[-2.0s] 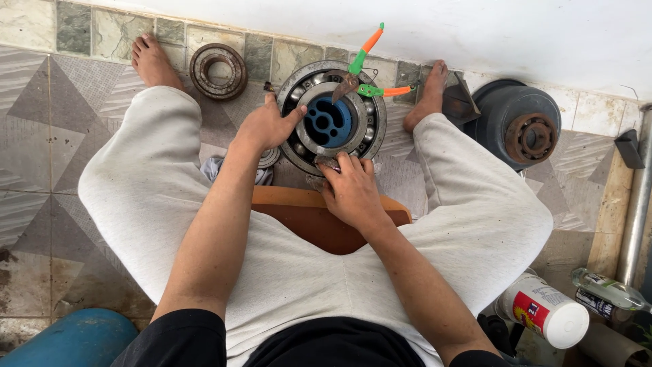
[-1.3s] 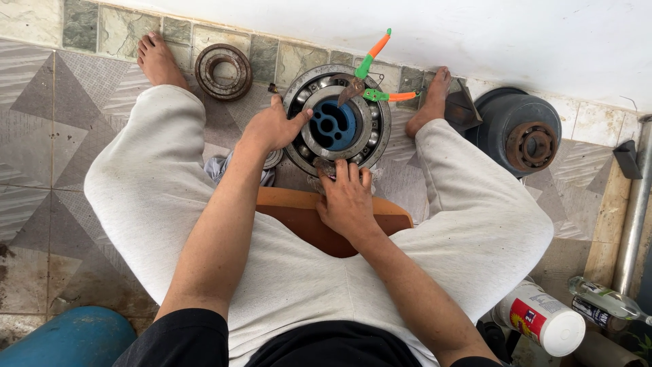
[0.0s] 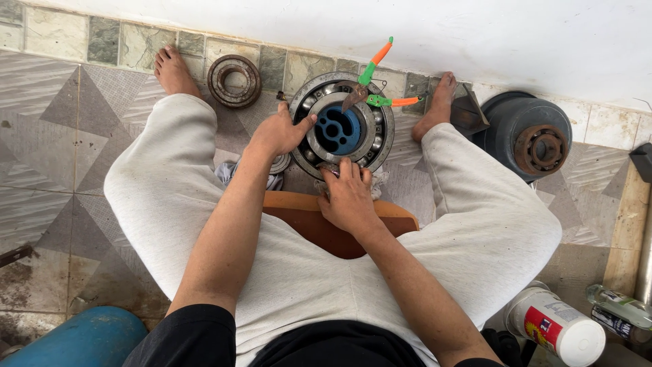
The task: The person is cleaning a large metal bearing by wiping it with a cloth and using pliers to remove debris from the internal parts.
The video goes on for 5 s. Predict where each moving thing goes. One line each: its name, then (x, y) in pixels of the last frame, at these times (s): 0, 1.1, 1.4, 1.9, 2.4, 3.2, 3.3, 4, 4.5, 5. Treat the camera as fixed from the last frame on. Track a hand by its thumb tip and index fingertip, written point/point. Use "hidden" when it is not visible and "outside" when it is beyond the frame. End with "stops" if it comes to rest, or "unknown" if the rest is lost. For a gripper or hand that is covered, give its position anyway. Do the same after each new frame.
dirty floral cloth: (327, 177) (346, 183) (362, 182) (339, 167) (370, 171) (380, 179) (378, 181) (359, 188) (366, 189) (375, 185)
left hand: (313, 113)/(283, 105) (319, 131)/(293, 103) (365, 172)/(372, 151) (331, 134)/(339, 140) (386, 205)/(375, 161) (308, 122)/(300, 101) (304, 111)/(287, 84) (319, 122)/(297, 80) (316, 128)/(287, 97) (321, 128)/(286, 102)
right hand: (325, 195)/(323, 171) (370, 150)/(365, 146) (383, 151)/(377, 140) (378, 165)/(376, 170) (382, 150)/(378, 148) (384, 151)/(407, 128) (380, 150)/(410, 129) (375, 148)/(399, 135) (381, 134)/(399, 117) (388, 134)/(397, 122)

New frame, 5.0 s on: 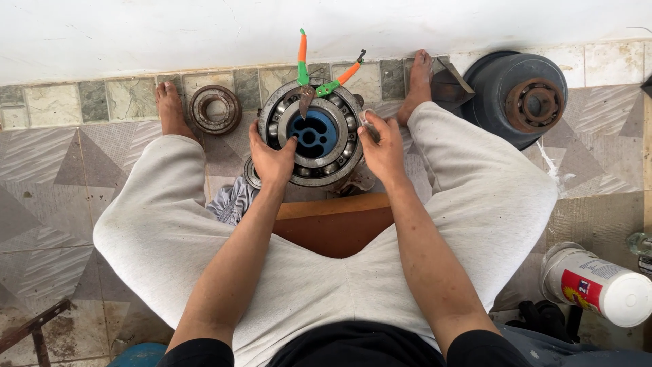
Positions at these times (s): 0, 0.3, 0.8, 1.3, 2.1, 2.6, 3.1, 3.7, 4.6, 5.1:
dirty floral cloth: (359, 179) (373, 143) (376, 150) (373, 156) (377, 143) (335, 168) (327, 184) (326, 180) (330, 186) (341, 188)
left hand: (293, 136)/(255, 119) (294, 138)/(255, 122) (293, 138)/(256, 121) (293, 138)/(256, 120) (295, 139)/(257, 121) (333, 191)/(317, 131) (303, 165)/(313, 151) (304, 162)/(315, 149) (311, 166)/(319, 154) (333, 170)/(325, 149)
right hand: (359, 127)/(366, 114) (356, 174)/(343, 164) (342, 194)/(339, 165) (336, 198)/(335, 171) (339, 172)/(338, 168) (321, 172)/(320, 141) outside outside outside (351, 177)/(350, 159)

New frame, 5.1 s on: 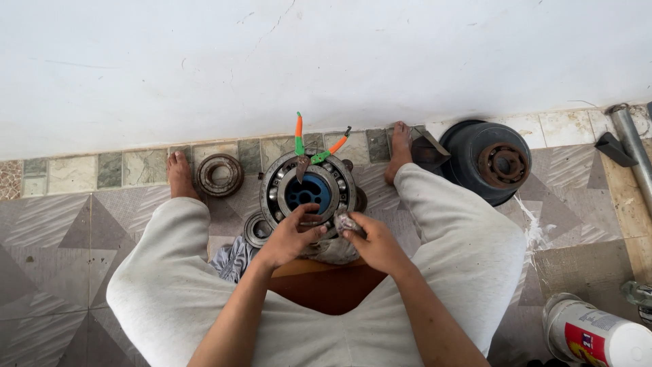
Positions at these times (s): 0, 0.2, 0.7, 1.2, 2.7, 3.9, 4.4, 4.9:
dirty floral cloth: (334, 243) (355, 227) (338, 225) (321, 221) (339, 229) (337, 225) (335, 228) (337, 217)
left hand: (326, 226)/(319, 208) (297, 212)/(292, 194) (319, 216)/(317, 231) (309, 206)/(312, 223) (323, 234)/(324, 206) (295, 207)/(254, 185) stops
right hand: (342, 232)/(341, 216) (364, 206)/(365, 193) (364, 205)/(362, 200) (334, 222)/(341, 218) (365, 204)/(355, 200) (327, 175)/(331, 172) (335, 203)/(339, 202) (315, 171)/(315, 171)

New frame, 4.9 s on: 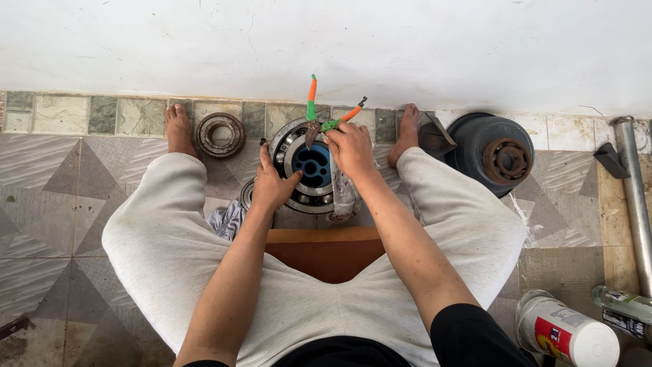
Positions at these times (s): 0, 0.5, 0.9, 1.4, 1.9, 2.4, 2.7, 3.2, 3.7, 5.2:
dirty floral cloth: (343, 190) (347, 194) (346, 192) (348, 194) (348, 191) (342, 205) (335, 213) (363, 193) (355, 199) (293, 205)
left hand: (299, 172)/(263, 146) (300, 172)/(263, 147) (301, 173)/(264, 147) (301, 173)/(264, 147) (302, 173)/(264, 148) (301, 172)/(264, 147) (301, 173)/(264, 147) (299, 171)/(262, 147) (282, 148)/(269, 144) (271, 143)/(267, 142)
right hand: (326, 139)/(327, 139) (346, 163)/(346, 160) (324, 140)/(323, 139) (344, 161)/(343, 158) (324, 141)/(321, 138) (341, 176)/(340, 173) (329, 189)/(327, 187) (307, 190)/(305, 187) (303, 201)/(301, 192) (289, 163)/(289, 154)

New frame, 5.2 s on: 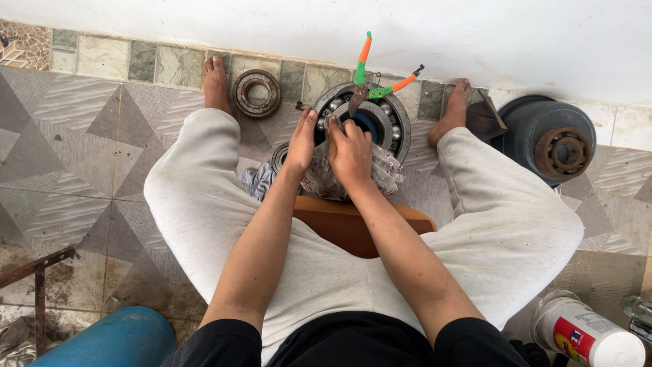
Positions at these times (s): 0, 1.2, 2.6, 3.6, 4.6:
dirty floral cloth: (328, 175) (366, 178) (379, 164) (361, 194) (311, 161)
green and orange pliers: (363, 90) (367, 88) (308, 96) (307, 102) (298, 95)
left hand: (314, 107)/(307, 106) (391, 98)/(352, 55) (313, 104)/(297, 104) (314, 104)/(297, 105) (305, 96)/(298, 107)
right hand: (329, 131)/(330, 121) (387, 136)/(382, 126) (380, 99)/(377, 100) (369, 180)/(370, 184) (313, 114)/(316, 115)

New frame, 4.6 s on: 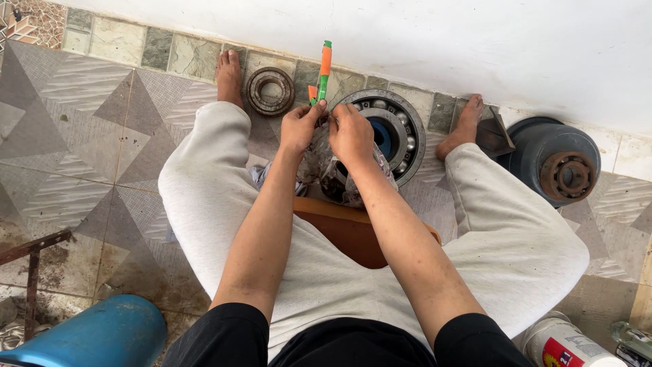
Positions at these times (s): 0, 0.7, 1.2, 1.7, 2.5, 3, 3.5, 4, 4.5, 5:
dirty floral cloth: (326, 163) (356, 154) (361, 194) (416, 189) (388, 166) (394, 168) (426, 179) (418, 178) (341, 194) (319, 177)
green and orange pliers: (319, 96) (321, 92) (349, 101) (370, 117) stops
left hand: (327, 98)/(316, 108) (329, 94)/(319, 105) (357, 112)/(332, 90) (364, 131)/(365, 96) (363, 145)/(364, 162) (389, 154)/(383, 157) (392, 186)/(388, 188) (410, 235)/(398, 177) (316, 186)/(313, 183) (308, 157)/(308, 142)
right hand: (332, 116)/(334, 118) (379, 94)/(384, 96) (402, 210)/(402, 203) (431, 187)/(436, 167) (401, 185)/(400, 198) (427, 163)/(414, 186) (469, 174)/(462, 195) (405, 199)/(392, 200) (406, 134)/(437, 121) (390, 138)/(395, 108)

